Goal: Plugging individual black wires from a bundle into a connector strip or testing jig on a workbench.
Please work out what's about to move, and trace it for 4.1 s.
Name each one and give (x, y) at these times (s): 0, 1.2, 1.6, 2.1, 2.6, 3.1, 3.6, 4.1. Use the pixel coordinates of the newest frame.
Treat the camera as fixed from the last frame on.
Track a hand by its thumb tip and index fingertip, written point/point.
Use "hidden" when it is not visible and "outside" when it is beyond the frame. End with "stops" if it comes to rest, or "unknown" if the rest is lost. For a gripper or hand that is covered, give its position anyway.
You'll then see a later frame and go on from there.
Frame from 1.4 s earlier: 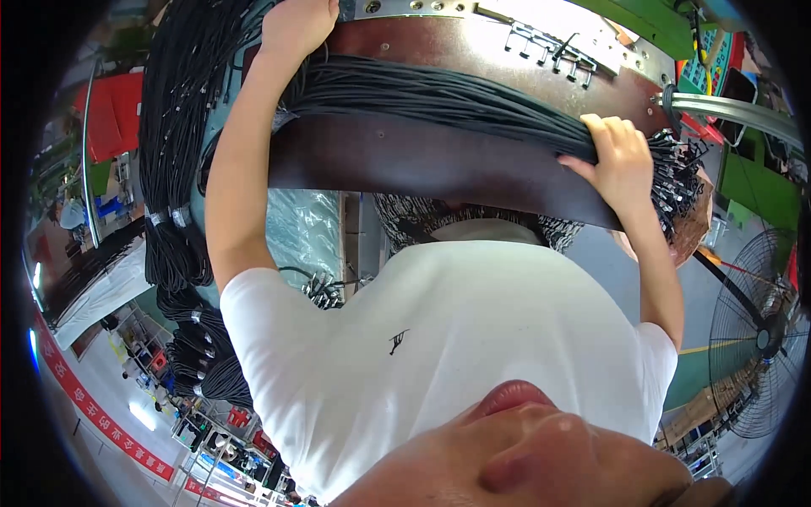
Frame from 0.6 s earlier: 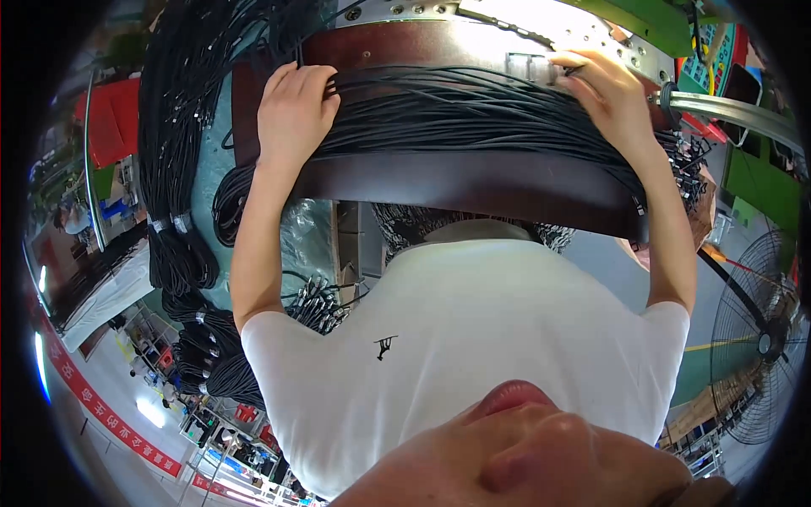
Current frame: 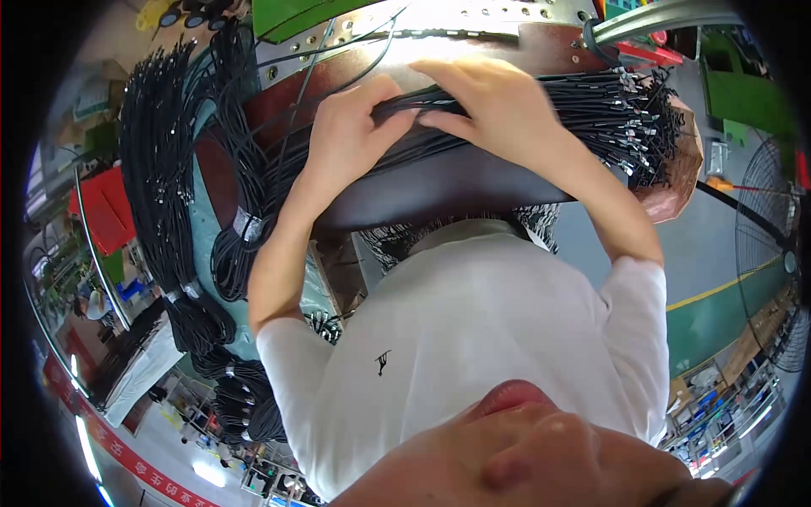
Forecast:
metal jig bar: (454, 35) (454, 35) (454, 35) (454, 35) (482, 68) (472, 73) (454, 76) (462, 77)
small bunch of black cables: (412, 104) (607, 114) (486, 122) (436, 127) (454, 121) (457, 142) (448, 146) (462, 138)
left hand: (411, 114)/(392, 110) (621, 134)/(619, 147) (502, 119)/(509, 126) (438, 116)/(461, 112) (461, 110)/(489, 123) (455, 109)/(481, 127) (441, 109)/(466, 128) (474, 134)/(486, 154)
right hand: (451, 113)/(441, 63) (608, 146)/(589, 121) (508, 66)/(475, 76) (453, 86)/(437, 82) (518, 61)/(508, 44) (477, 112)/(467, 93) (456, 112)/(458, 95) (485, 94)/(473, 75)

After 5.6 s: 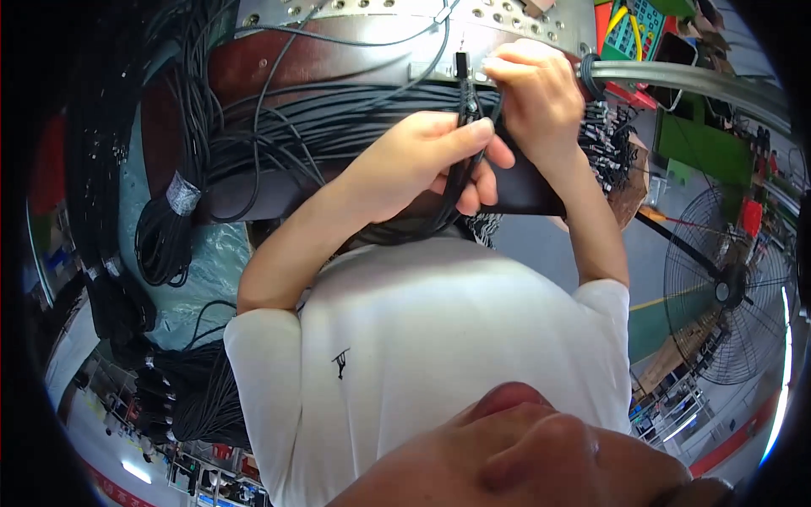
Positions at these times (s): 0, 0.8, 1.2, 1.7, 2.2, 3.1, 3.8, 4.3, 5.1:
small bunch of black cables: (474, 137) (477, 130) (482, 139) (493, 146) (491, 146) (507, 139) (527, 116) (523, 130) (496, 147)
left hand: (483, 110)/(500, 151) (466, 96)/(483, 122) (481, 114)/(486, 155) (378, 14)/(454, 13) (469, 66)/(516, 87) (528, 101)/(524, 131) (525, 123)/(507, 111) (518, 169)/(501, 164) outside
right hand: (494, 79)/(493, 69) (501, 88)/(503, 69) (507, 92)/(513, 84) (525, 88)/(525, 80) (523, 87)/(528, 76) (547, 111)/(551, 94) (545, 109)/(547, 97) (559, 90)/(560, 80) (539, 91)/(535, 80)

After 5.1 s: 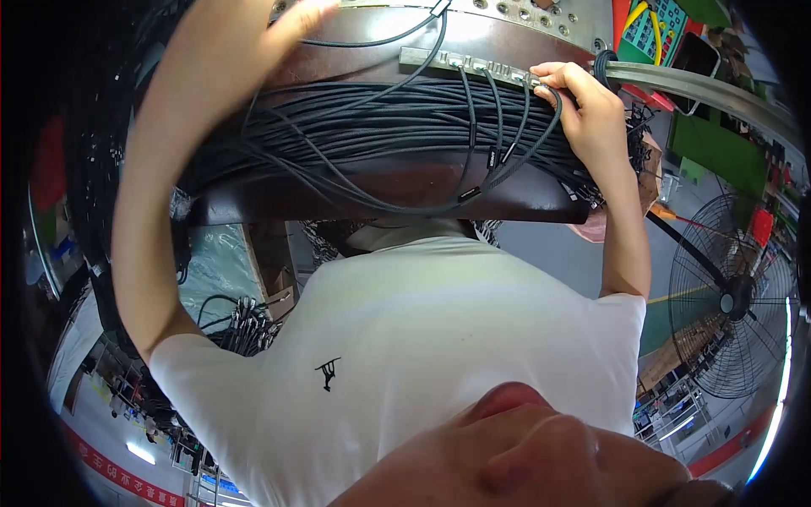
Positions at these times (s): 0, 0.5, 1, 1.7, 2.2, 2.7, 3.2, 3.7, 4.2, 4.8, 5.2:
small bunch of black cables: (494, 157) (496, 152) (497, 155) (497, 155) (477, 167) (419, 17) (448, 33) stops
small bunch of black cables: (399, 35) (437, 12) (442, 5) hidden hidden hidden hidden hidden hidden hidden hidden
left hand: outside outside outside (167, 58)/(176, 91) (166, 100)/(197, 80) outside outside outside outside (291, 204)/(285, 194) (297, 194)/(294, 184)
right hand: (547, 88)/(543, 77) (549, 89)/(542, 78) outside outside (489, 85)/(487, 57) outside outside outside outside (533, 210)/(535, 197) (540, 198)/(539, 188)

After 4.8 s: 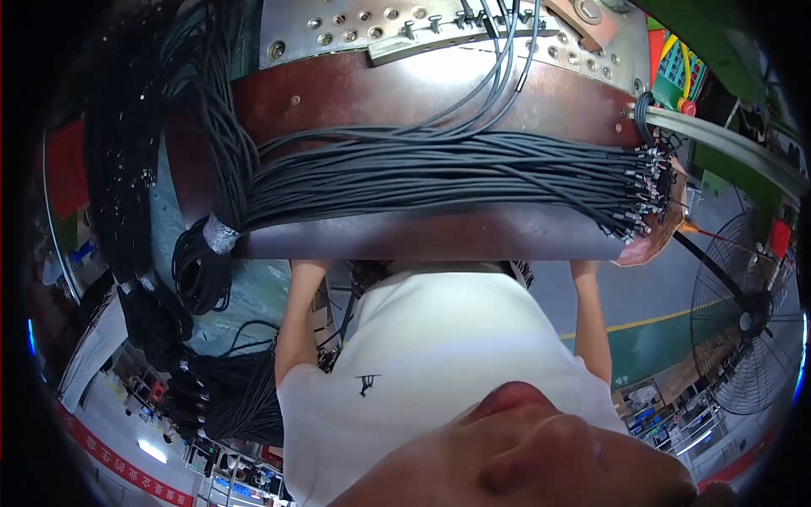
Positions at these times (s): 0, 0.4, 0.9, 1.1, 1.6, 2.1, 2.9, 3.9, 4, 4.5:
black plastic runner: (461, 20) (461, 20) (461, 20) (461, 20) (473, 42) (612, 110) hidden hidden hidden hidden
small bunch of black cables: (502, 79) (502, 79) (502, 79) (502, 79) (384, 37) (422, 91) (470, 93) stops
small bunch of black cables: hidden hidden hidden hidden hidden hidden hidden (618, 174) (621, 199) (524, 186)
left hand: (330, 231)/(323, 221) (337, 222)/(333, 212) (402, 297)/(413, 275) (521, 251)/(542, 215) (404, 82)/(361, 38) (365, 135)/(337, 101) (348, 147)/(341, 129) (615, 182)/(606, 169) (633, 217)/(610, 210) (525, 205)/(521, 222)
right hand: (564, 236)/(566, 223) (572, 225)/(571, 215) (579, 261)/(574, 242) (560, 60)/(570, 30) (529, 79)/(540, 47) (630, 129)/(639, 118) (618, 159)/(623, 148) (597, 223)/(606, 207) (612, 229)/(618, 208) (539, 180)/(503, 163)

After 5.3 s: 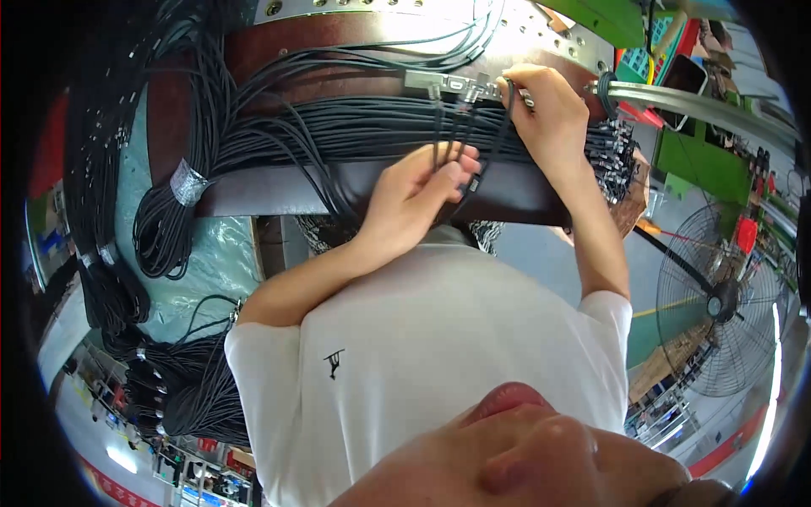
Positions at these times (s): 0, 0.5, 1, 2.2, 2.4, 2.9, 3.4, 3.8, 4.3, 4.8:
metal jig bar: (479, 87) (470, 87) (480, 86) (481, 88) (484, 87) (499, 95) (483, 91) stops
small bunch of black cables: (444, 58) (444, 58) (444, 58) (444, 58) (444, 58) (444, 58) (444, 58) (444, 58) (454, 47) (483, 64)
small bunch of black cables: (456, 152) (457, 153) (467, 148) (485, 154) (491, 156) (524, 195) (503, 174) stops
left hand: (457, 155)/(476, 160) (466, 156)/(484, 186) (479, 154)/(489, 188) (495, 160)/(522, 197) (501, 158)/(526, 199) (542, 136)/(546, 170) (464, 158)/(463, 165) (441, 103)/(445, 117) outside (497, 3)/(524, 41)
right hand: (497, 88)/(500, 78) (490, 86)/(487, 71) (498, 98)/(493, 89) (521, 100)/(522, 92) (526, 97)/(526, 87) (562, 117)/(564, 104) (539, 104)/(542, 96) (537, 105)/(539, 96) (555, 35)/(548, 21) outside

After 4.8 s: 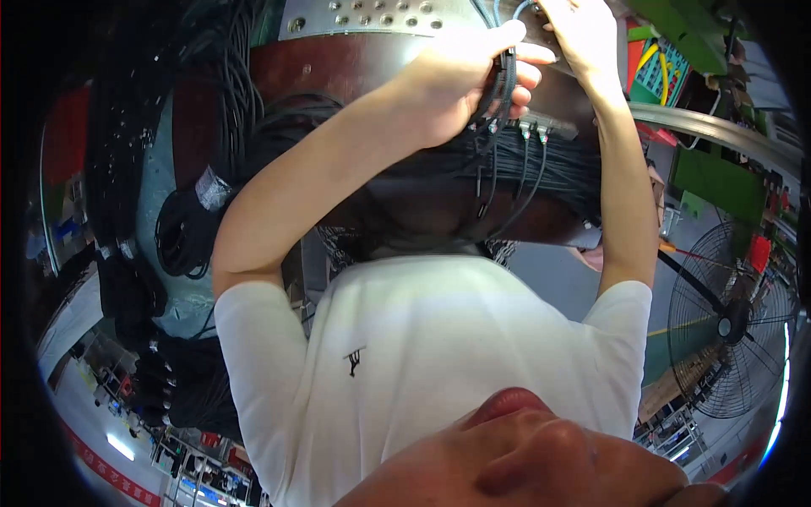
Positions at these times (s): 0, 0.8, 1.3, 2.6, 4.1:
metal jig bar: (522, 123) (477, 74) hidden hidden hidden
small bunch of black cables: (509, 190) (491, 163) (472, 62) (499, 68) (499, 68)
left hand: (514, 26)/(540, 63) (496, 128)/(502, 145) outside outside (348, 230)/(346, 214)
right hand: outside (513, 84)/(510, 63) outside (548, 0)/outside (560, 239)/(566, 228)

